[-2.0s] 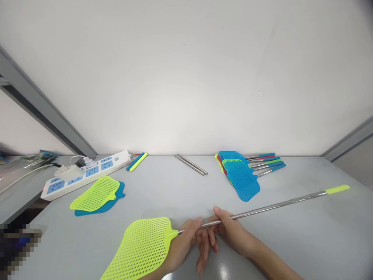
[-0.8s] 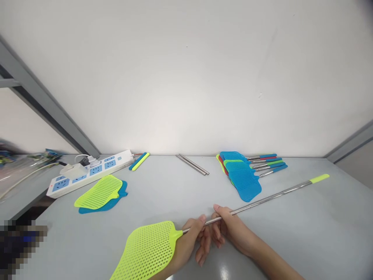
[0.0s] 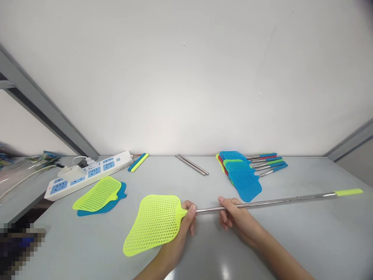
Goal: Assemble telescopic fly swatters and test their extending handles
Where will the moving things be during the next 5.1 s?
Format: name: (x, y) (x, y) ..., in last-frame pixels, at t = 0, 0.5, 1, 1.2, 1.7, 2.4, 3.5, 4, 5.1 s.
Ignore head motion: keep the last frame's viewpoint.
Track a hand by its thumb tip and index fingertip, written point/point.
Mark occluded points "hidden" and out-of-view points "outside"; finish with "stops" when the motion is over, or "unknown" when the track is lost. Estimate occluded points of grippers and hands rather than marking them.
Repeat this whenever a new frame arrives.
lime green telescopic fly swatter: (240, 205) (238, 203) (243, 204) (245, 204) (245, 206) (246, 208) (248, 212) (250, 213) (244, 197)
left hand: (194, 207)/(197, 218) (179, 195)/(181, 192) (184, 195)/(197, 191) (185, 196)/(198, 192) (187, 199)/(201, 195) (191, 205)/(199, 195) (195, 209)/(200, 196) (197, 208)/(206, 200) (179, 196)/(195, 191)
right hand: (219, 196)/(227, 223) (223, 192)/(227, 214) (225, 192)/(226, 214) (225, 192)/(224, 215) (223, 194)/(221, 216) (221, 197)/(218, 220) (220, 198)/(215, 225) (220, 198)/(213, 224) (234, 183)/(238, 199)

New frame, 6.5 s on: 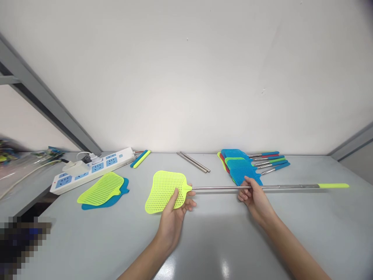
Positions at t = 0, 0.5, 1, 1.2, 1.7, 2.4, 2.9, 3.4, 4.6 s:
left hand: (180, 190)/(189, 186) (181, 191)/(187, 189) (183, 195)/(197, 197) (185, 195)/(199, 200) (184, 198)/(198, 205) (185, 197)/(196, 202) (187, 196)/(195, 196) (185, 195)/(196, 195) (184, 192)/(194, 190)

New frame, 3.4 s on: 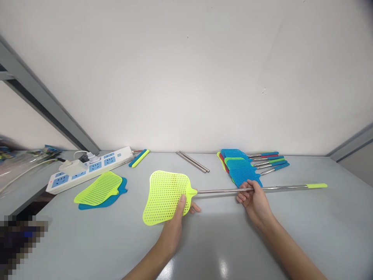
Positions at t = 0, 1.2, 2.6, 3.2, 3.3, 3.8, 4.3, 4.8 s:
left hand: (184, 196)/(195, 196) (183, 193)/(193, 191) (183, 193)/(194, 191) (182, 191)/(196, 189) (182, 192)/(197, 190) (183, 193)/(199, 201) (185, 195)/(200, 207) (189, 197)/(204, 213)
right hand: (248, 179)/(247, 190) (247, 180)/(246, 190) (246, 180)/(245, 189) (244, 179)/(242, 189) (243, 179)/(241, 191) (242, 181)/(243, 197) (241, 180)/(243, 198) (238, 182)/(240, 201)

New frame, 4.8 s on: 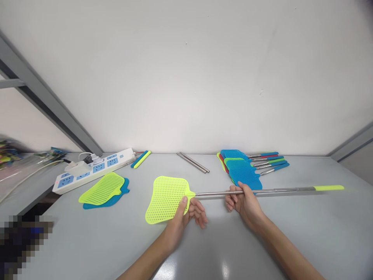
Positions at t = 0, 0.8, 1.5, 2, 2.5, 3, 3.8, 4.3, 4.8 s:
lime green telescopic fly swatter: (238, 192) (238, 194) (242, 190) (245, 188) (226, 203) (224, 204) stops
left hand: (188, 197)/(203, 212) (188, 197)/(204, 212) (193, 199)/(206, 202) (196, 202)/(204, 207) (202, 208)/(195, 185) (196, 203)/(207, 212) (196, 205)/(200, 221) (196, 206)/(201, 226) (196, 208)/(203, 228)
right hand: (237, 181)/(239, 200) (235, 182)/(235, 202) (239, 181)/(242, 197) (243, 178)/(248, 193) (219, 192)/(222, 214) stops

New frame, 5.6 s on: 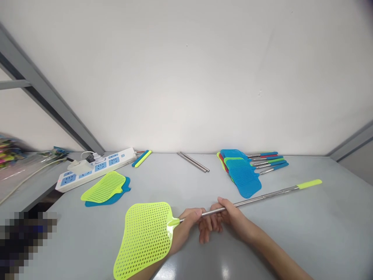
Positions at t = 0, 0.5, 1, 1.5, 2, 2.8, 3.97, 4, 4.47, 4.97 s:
lime green telescopic fly swatter: (231, 206) (233, 214) (233, 212) (229, 205) (224, 200) (227, 208) (230, 208) (231, 208) (238, 202) (249, 192)
left hand: (203, 208)/(211, 232) (203, 208)/(216, 242) (206, 209)/(219, 242) (203, 205)/(217, 228) (203, 203)/(214, 221) (206, 208)/(218, 239) (208, 208)/(215, 238) (208, 208)/(215, 236) (213, 218)/(214, 226) unknown
right hand: (219, 196)/(217, 224) (214, 205)/(216, 247) (214, 205)/(216, 243) (215, 195)/(225, 215) (239, 179)/(245, 187) (245, 183)/(251, 199) (240, 186)/(246, 203) (240, 185)/(247, 202) (248, 178)/(256, 192) (260, 174)/(270, 186)

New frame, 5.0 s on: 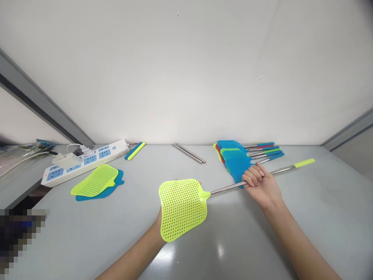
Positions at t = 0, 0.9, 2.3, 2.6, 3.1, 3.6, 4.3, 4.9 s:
lime green telescopic fly swatter: (244, 183) (248, 181) (243, 183) (244, 184) (243, 184) (241, 186) (245, 178) (235, 176)
right hand: (256, 165)/(265, 176) (258, 163)/(266, 175) (254, 166)/(260, 179) (253, 166)/(257, 180) (253, 166)/(255, 182) (251, 168)/(250, 183) (254, 160)/(258, 171) (259, 161)/(266, 167)

